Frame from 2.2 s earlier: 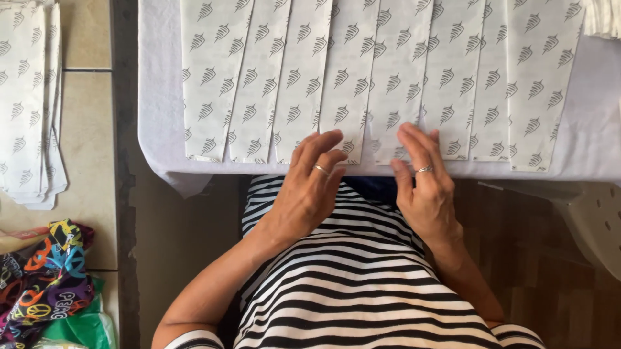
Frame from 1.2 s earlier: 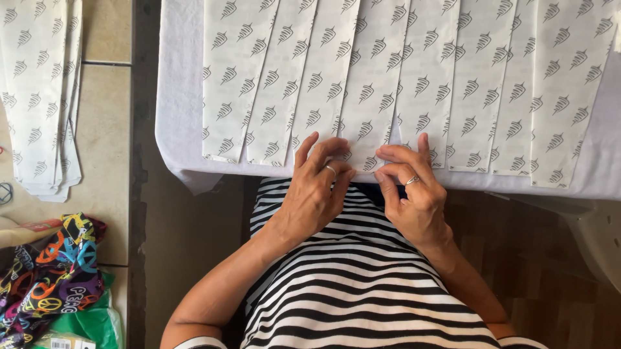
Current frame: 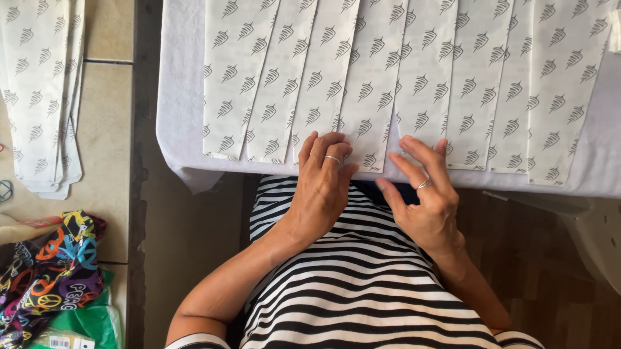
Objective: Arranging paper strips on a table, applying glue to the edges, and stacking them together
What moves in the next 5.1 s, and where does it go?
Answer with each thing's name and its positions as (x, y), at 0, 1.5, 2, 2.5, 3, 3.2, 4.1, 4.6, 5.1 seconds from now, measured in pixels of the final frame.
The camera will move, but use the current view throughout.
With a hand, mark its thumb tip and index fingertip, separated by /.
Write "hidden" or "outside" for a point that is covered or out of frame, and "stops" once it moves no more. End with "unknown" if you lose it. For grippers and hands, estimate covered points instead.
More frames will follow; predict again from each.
left hand: (357, 162)/(349, 155) (349, 162)/(351, 152) (317, 170)/(317, 156) (302, 173)/(300, 160) (299, 170)/(297, 168) (301, 168)/(297, 167) (304, 164)/(285, 155) (305, 163)/(290, 152) (302, 163)/(286, 150)
right hand: (380, 176)/(391, 157) (366, 161)/(381, 147) (358, 167)/(360, 150) (322, 174)/(325, 161) (324, 173)/(329, 168) (324, 169)/(330, 169) (310, 159)/(321, 147) (323, 164)/(334, 166) (324, 164)/(336, 169)

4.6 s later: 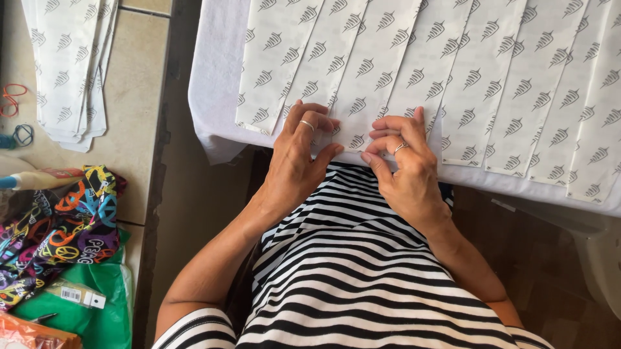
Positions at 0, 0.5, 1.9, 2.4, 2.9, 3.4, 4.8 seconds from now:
leaf-printed paper strip: (373, 71) (372, 73) (373, 71) (374, 70) (379, 72) (379, 70) (407, 55)
left hand: (342, 147)/(330, 132) (339, 146)/(327, 130) (336, 142)/(329, 127) (333, 144)/(338, 133) (341, 141)/(336, 126) (355, 142)/(337, 117) (298, 146)/(300, 131)
right hand: (361, 150)/(373, 153) (360, 150)/(373, 157) (351, 145)/(367, 135) (376, 142)/(369, 133) (355, 144)/(363, 129) (365, 147)/(364, 128) (317, 151)/(323, 137)

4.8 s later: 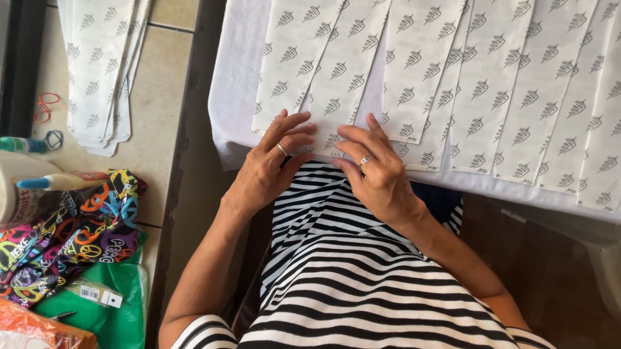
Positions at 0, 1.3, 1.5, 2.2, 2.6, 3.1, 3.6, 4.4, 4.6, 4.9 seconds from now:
leaf-printed paper strip: (343, 78) (350, 76) (350, 76) (351, 73) (399, 73) stops
leaf-printed paper strip: (290, 60) (290, 60) (290, 60) (295, 59) (342, 67) (339, 76) stops
left hand: (313, 152)/(315, 138) (311, 142)/(308, 134) (328, 144)/(308, 126) (311, 128)/(299, 104) (350, 159)/(332, 109) (309, 154)/(311, 139) (307, 149)/(304, 148) (306, 145)/(302, 134) (325, 146)/(303, 127) (312, 141)/(298, 126)
right hand: (330, 158)/(336, 144) (341, 150)/(343, 141) (341, 151)/(344, 141) (338, 149)/(341, 126) (380, 151)/(384, 124) (328, 159)/(332, 145) (331, 153)/(338, 157) (333, 148)/(333, 139) (335, 149)/(334, 137) (331, 148)/(338, 135)

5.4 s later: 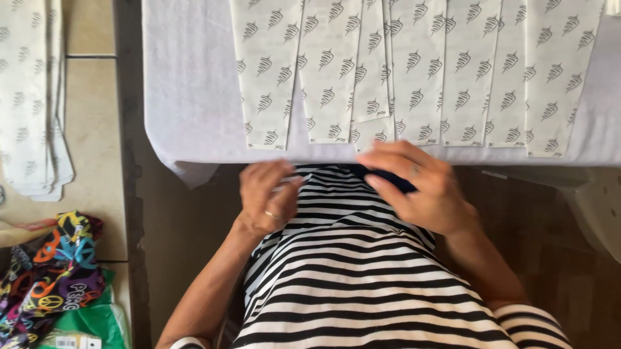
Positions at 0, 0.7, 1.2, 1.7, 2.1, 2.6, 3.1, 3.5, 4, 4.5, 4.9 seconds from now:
stack of folded leaf-printed paper strips: hidden hidden hidden hidden (388, 65) (385, 54) (397, 71) (397, 45) (359, 43) (349, 40) (357, 55)
left hand: (298, 183)/(301, 179) (379, 176)/(382, 168) (362, 190)/(364, 184) (286, 110)/(268, 91) (355, 59)/(295, 11) (392, 39)/(336, 13) (401, 50)/(367, 49) (377, 47)/(353, 30) (339, 37)/(332, 13) (332, 50)/(323, 21) (341, 61)/(331, 29)
right hand: (367, 178)/(357, 161) (409, 176)/(405, 171) (426, 177)/(422, 184) (554, 113)/(610, 69) (424, 80)/(473, 34) (388, 76)/(436, 23) (404, 66)/(461, 14) (404, 75)/outside (452, 79)/(461, 54) (472, 106)/(478, 109) (492, 101)/(515, 103)

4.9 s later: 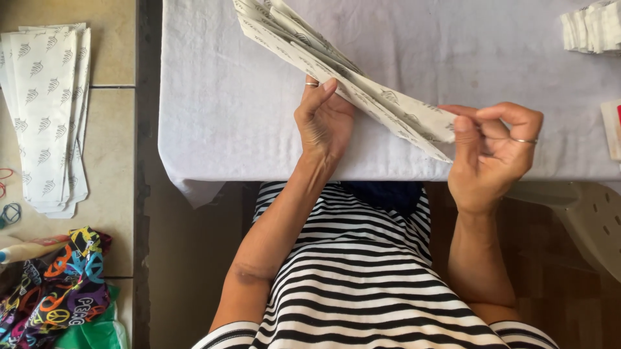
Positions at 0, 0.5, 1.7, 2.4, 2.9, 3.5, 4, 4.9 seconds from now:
stack of folded leaf-printed paper strips: (347, 80) (350, 79) (363, 118) (364, 111) (363, 113) (365, 120) (369, 128) (363, 247)
left hand: (334, 85)/(325, 59) (350, 91)/(338, 60) (309, 115)/(300, 76) (316, 110)/(301, 71) (315, 111)/(301, 71) (311, 118)/(301, 80) (315, 129)/(304, 95) (475, 328)/(448, 319)
right hand: (464, 117)/(484, 118) (405, 150)/(464, 110) (463, 119)/(466, 116) (473, 111)/(478, 112) (466, 113)/(463, 110) (439, 125)/(451, 112) (456, 139)/(466, 129) (512, 330)/(499, 315)

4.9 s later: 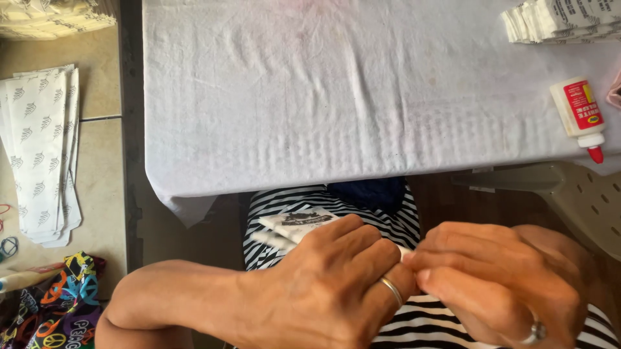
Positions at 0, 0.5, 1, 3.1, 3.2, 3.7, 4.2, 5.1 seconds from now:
stack of folded leaf-printed paper strips: (310, 225) (400, 249) (400, 272) hidden hidden hidden hidden hidden
pile of leaf-printed paper strips with end tabs: (41, 155) (41, 155) (41, 155) (50, 146) (47, 145) (28, 145) (327, 100) (280, 106)
left hand: (404, 279)/(392, 281) (383, 242)/(389, 242) (384, 261)/(401, 273) (78, 159)/(9, 167) (81, 160)/(11, 171) (63, 160)/(2, 167) (312, 106)/(302, 107) (345, 138)/(330, 122)
right hand: (438, 278)/(430, 269) (433, 247)/(418, 225) (434, 260)/(405, 263) unknown

